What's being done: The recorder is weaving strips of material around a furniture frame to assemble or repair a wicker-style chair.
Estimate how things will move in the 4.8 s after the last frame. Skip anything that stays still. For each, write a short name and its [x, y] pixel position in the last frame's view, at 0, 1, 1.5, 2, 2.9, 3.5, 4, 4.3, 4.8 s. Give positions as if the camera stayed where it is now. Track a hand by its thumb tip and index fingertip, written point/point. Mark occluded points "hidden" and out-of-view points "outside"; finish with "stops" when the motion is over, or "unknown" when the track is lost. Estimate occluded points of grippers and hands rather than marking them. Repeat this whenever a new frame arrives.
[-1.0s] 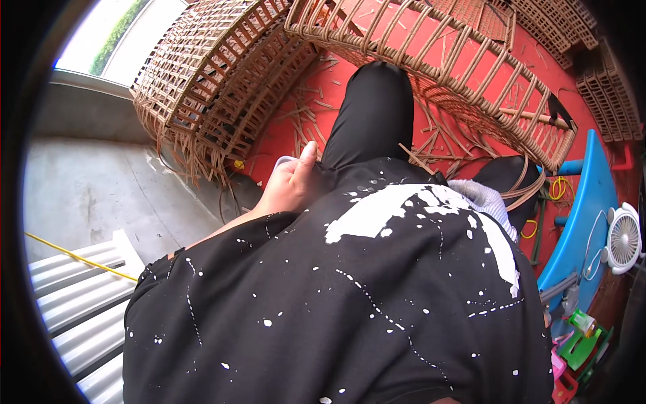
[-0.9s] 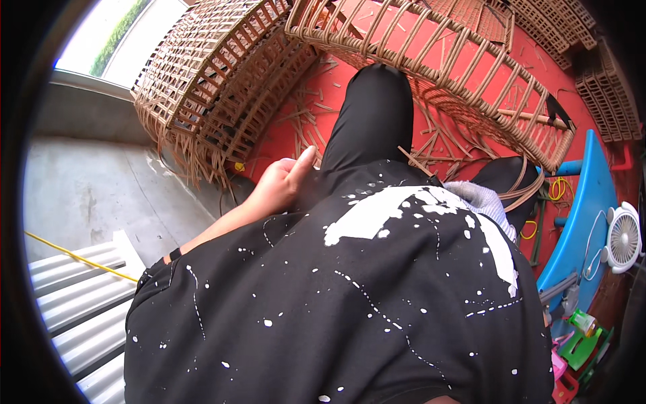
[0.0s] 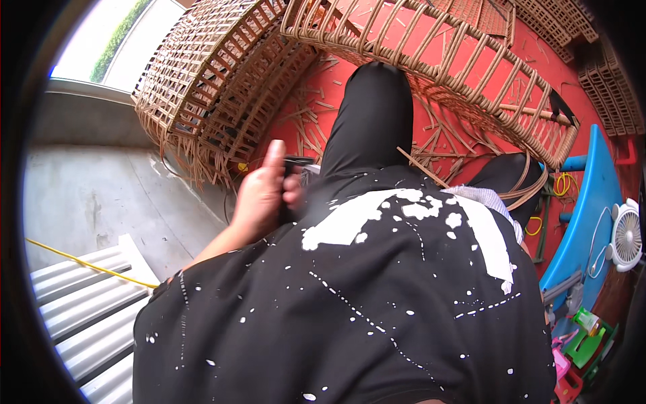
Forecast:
black strap with buckle: [296, 166] [367, 183] [385, 183] [386, 181] [400, 184] [391, 193] [375, 188] stops
left hand: [273, 141]/[298, 174] [350, 164]/[356, 197] [370, 174]/[371, 205] [367, 169]/[362, 202] [372, 185]/[378, 204] [374, 209]/[380, 216] [345, 172]/[359, 188] [353, 175]/[367, 192] [350, 171]/[360, 198]
right hand: [449, 207]/[435, 197] [417, 213]/[405, 199] unknown

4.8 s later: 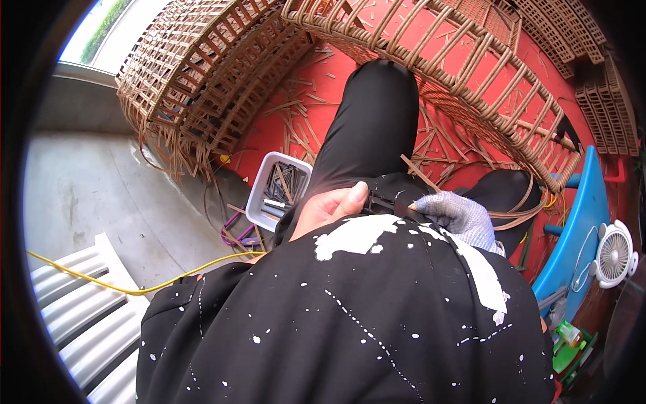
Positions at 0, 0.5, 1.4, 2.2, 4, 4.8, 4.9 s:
black strap with buckle: [386, 204] [388, 212] [396, 220] [399, 216] [504, 230] [485, 224] [485, 225]
left hand: [356, 183]/[364, 214] [363, 193]/[354, 225] [375, 204]/[370, 227] [381, 192]/[380, 222] [391, 218]/[412, 210] [412, 226]/[423, 216] [410, 226]/[421, 214]
right hand: [415, 234]/[412, 208] [415, 241]/[415, 214] [425, 260]/[424, 219] [415, 241]/[423, 215] [489, 241]/[478, 220] [452, 236]/[447, 218] [454, 237]/[448, 219]

